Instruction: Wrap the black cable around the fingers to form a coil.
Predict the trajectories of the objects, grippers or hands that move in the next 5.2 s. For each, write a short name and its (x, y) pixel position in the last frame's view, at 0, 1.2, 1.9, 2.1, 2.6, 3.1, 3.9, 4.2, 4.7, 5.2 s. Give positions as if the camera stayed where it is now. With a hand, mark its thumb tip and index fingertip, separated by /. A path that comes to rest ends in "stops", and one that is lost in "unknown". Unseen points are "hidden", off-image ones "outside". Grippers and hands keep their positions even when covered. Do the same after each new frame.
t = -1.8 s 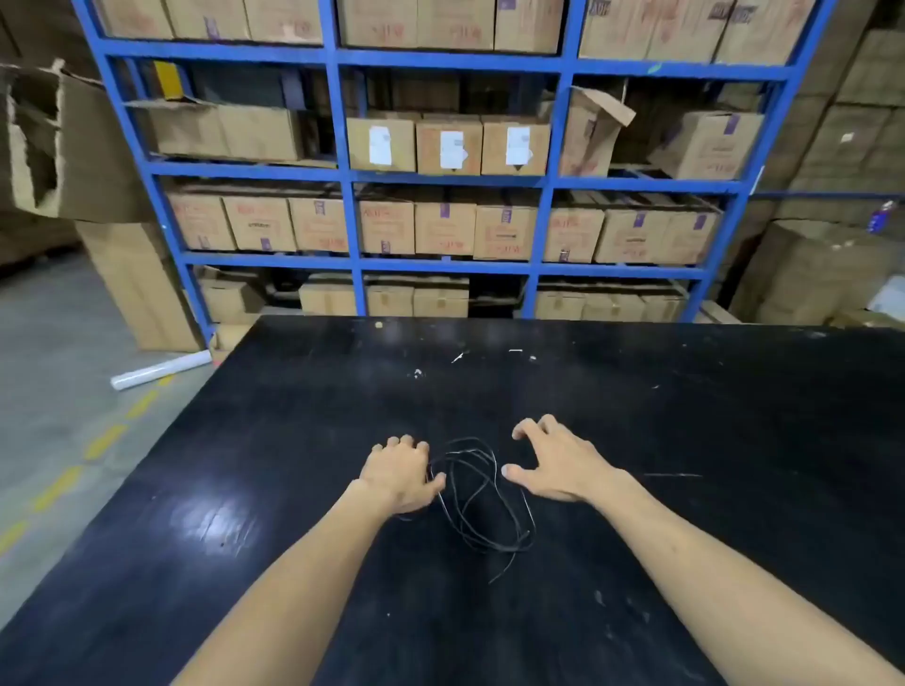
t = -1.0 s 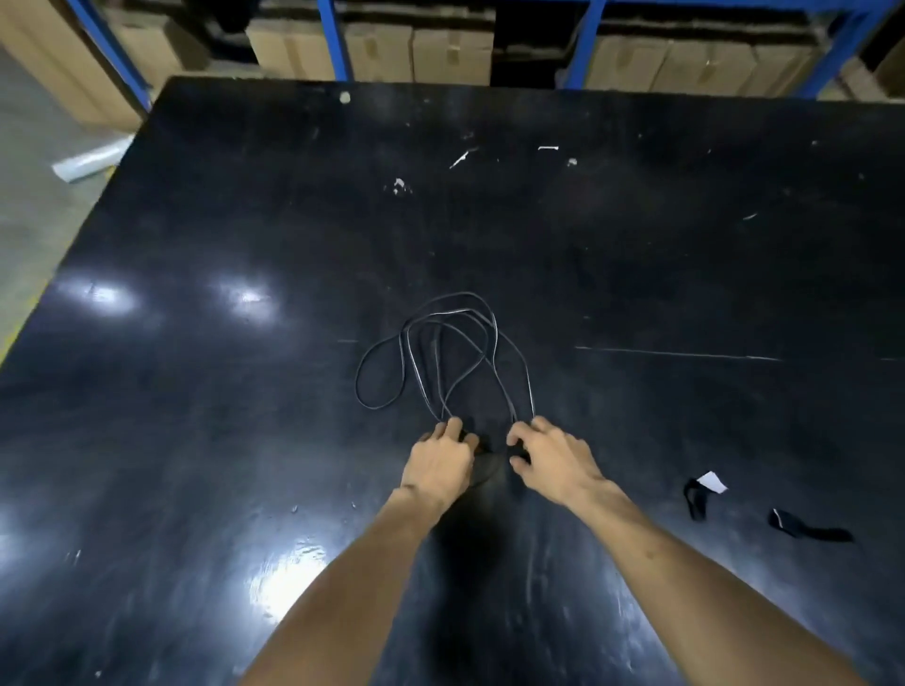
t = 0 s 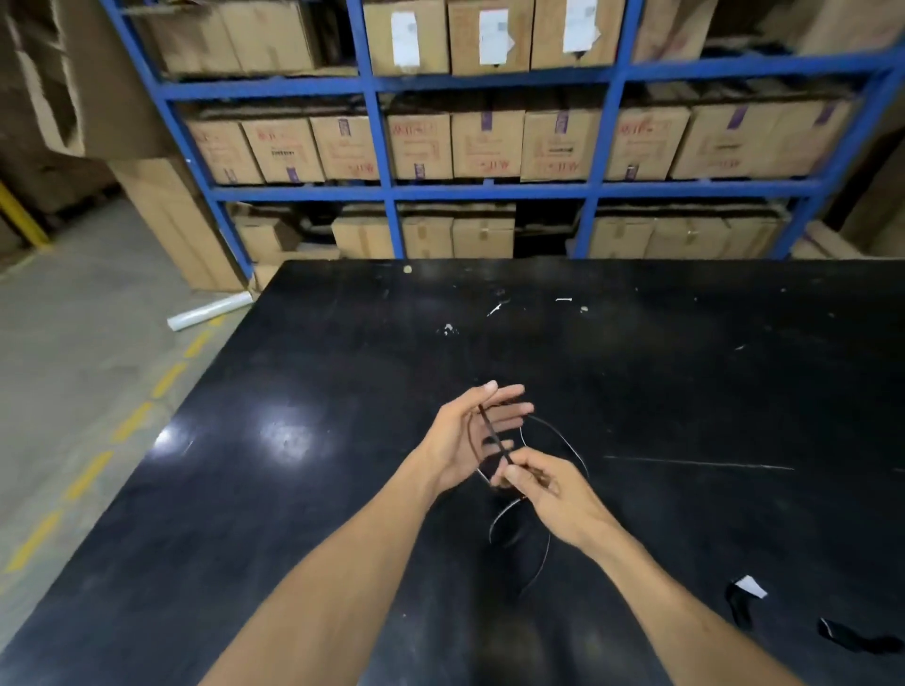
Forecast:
thin black cable: (526, 474) (459, 456) (465, 435) (462, 437) (439, 432) (438, 442) (430, 384) (425, 381) (426, 416) (416, 344)
left hand: (499, 385)/(524, 392) (386, 247)/(438, 241) (426, 318)/(463, 331) (383, 277)/(423, 281) (360, 235)/(405, 223) (428, 315)/(488, 339) (355, 242)/(403, 234) (345, 226)/(401, 212) (397, 309)/(459, 319) (365, 289)/(412, 293)
right hand: (509, 468)/(497, 480) (488, 449)/(507, 492) (490, 291)/(498, 317) (477, 352)/(462, 371) (438, 402)/(419, 416) (460, 398)/(491, 396) (422, 413)/(402, 415) (411, 419)/(407, 441) (452, 369)/(465, 379) (443, 359)/(428, 358)

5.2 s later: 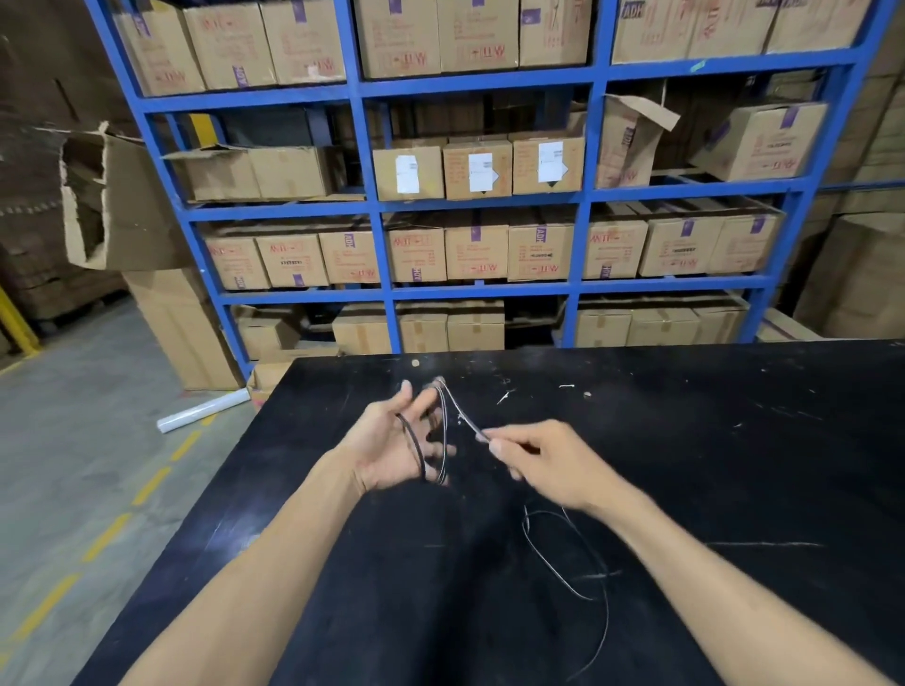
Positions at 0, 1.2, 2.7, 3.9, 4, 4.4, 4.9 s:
thin black cable: (460, 431) (461, 415) (456, 432) (471, 448) (480, 487) (452, 476) (438, 386)
left hand: (420, 382)/(459, 385) (420, 350)/(457, 348) (440, 371)/(487, 375) (458, 383)/(515, 391) (482, 417)/(539, 436) (447, 421)/(482, 446) (404, 350)/(439, 340)
right hand: (495, 443)/(480, 444) (497, 460)/(475, 465) (472, 484)/(493, 512) (492, 484)/(505, 492) (500, 482)/(513, 478) (493, 418)/(496, 428) (474, 494)/(452, 496)

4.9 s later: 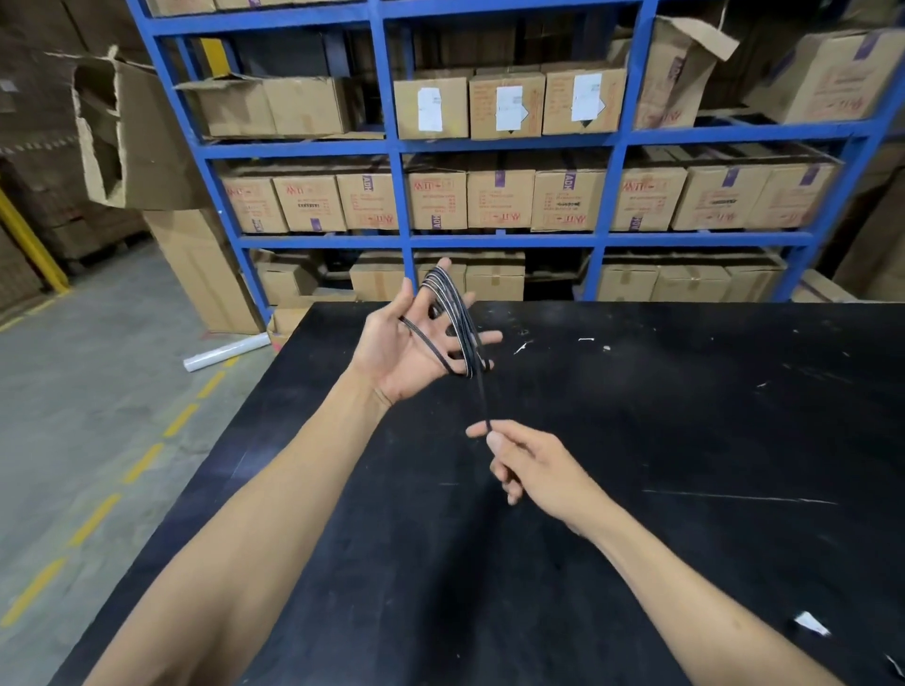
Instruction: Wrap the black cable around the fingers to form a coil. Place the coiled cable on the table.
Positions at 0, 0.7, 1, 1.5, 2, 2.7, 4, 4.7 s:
thin black cable: (460, 325) (485, 443) (461, 355) (458, 350) (452, 370) (483, 399) (589, 491) (791, 541)
left hand: (425, 287)/(462, 278) (488, 390)/(522, 414) (428, 314)/(471, 313) (430, 303)/(480, 291) (391, 325)/(424, 379) (439, 379)/(459, 406) (567, 452)/(579, 454) (779, 504)/(797, 499)
right hand: (491, 433)/(469, 433) (524, 355)/(529, 359) (495, 390)/(480, 379) (496, 402)/(486, 396) (491, 370)/(477, 379) (529, 362)/(494, 399) (611, 420)/(600, 428) (822, 500)/(801, 506)

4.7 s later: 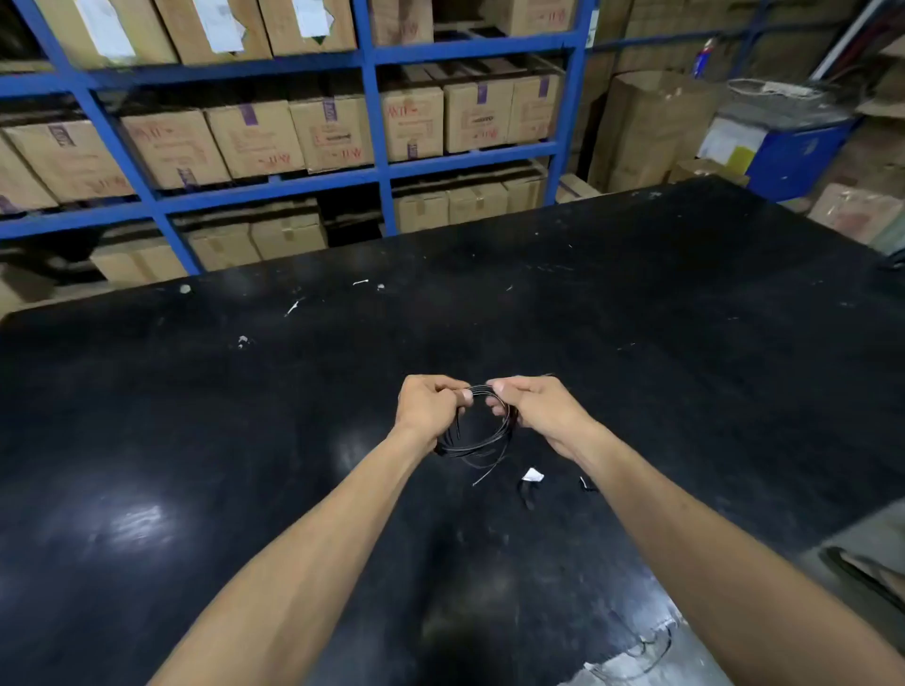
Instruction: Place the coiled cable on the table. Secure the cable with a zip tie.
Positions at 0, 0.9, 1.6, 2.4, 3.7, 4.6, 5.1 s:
thin black cable: (477, 429) (448, 399) (482, 346) (478, 348) (469, 326) (475, 304) (472, 311)
black strap tie with white tag: (529, 484) (507, 411) (478, 318) (474, 311) (468, 280) (466, 341) (478, 348)
left hand: (465, 401)/(471, 394) (430, 378)/(435, 373) (464, 317)/(468, 311) (466, 319)/(470, 314) (451, 298)/(464, 302) (449, 277)/(455, 278) (448, 292)/(444, 270)
right hand: (496, 386)/(485, 395) (509, 415)/(501, 417) (479, 328)/(475, 324) (486, 310)/(482, 300) (495, 290)/(472, 268) (494, 282)/(478, 282) (496, 291)/(476, 266)

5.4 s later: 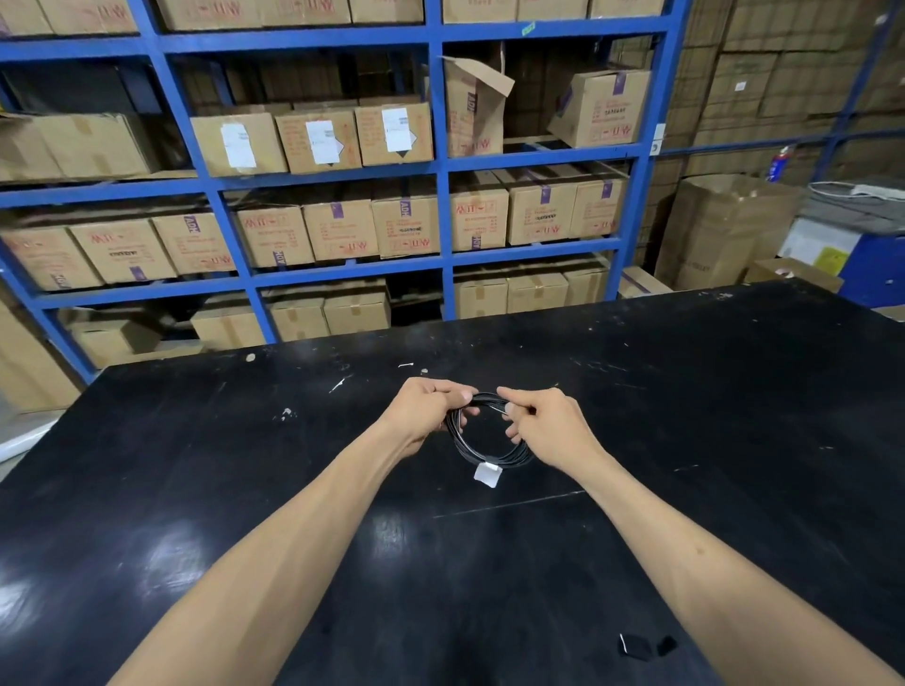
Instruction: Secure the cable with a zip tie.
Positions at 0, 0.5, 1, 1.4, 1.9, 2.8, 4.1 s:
thin black cable: (488, 431) (524, 477) (555, 551) (544, 528) (549, 487) (544, 497) (520, 519)
black strap tie with white tag: (488, 471) (519, 516) (540, 591) (534, 561) (545, 452) (554, 534) (490, 518)
black strap tie with metal buckle: (645, 646) (645, 646) (647, 632) (588, 508) (559, 480) (547, 450) (553, 494)
left hand: (465, 397)/(474, 398) (503, 444)/(511, 441) (535, 515)/(543, 511) (525, 493)/(527, 489) (532, 464)/(535, 462) (531, 462)/(546, 451) (498, 532)/(490, 514)
right hand: (519, 407)/(504, 389) (541, 447)/(533, 438) (661, 642)/(663, 632) (601, 529)/(596, 535) (556, 483)/(554, 491) (549, 467)/(544, 449) (556, 510)/(556, 506)

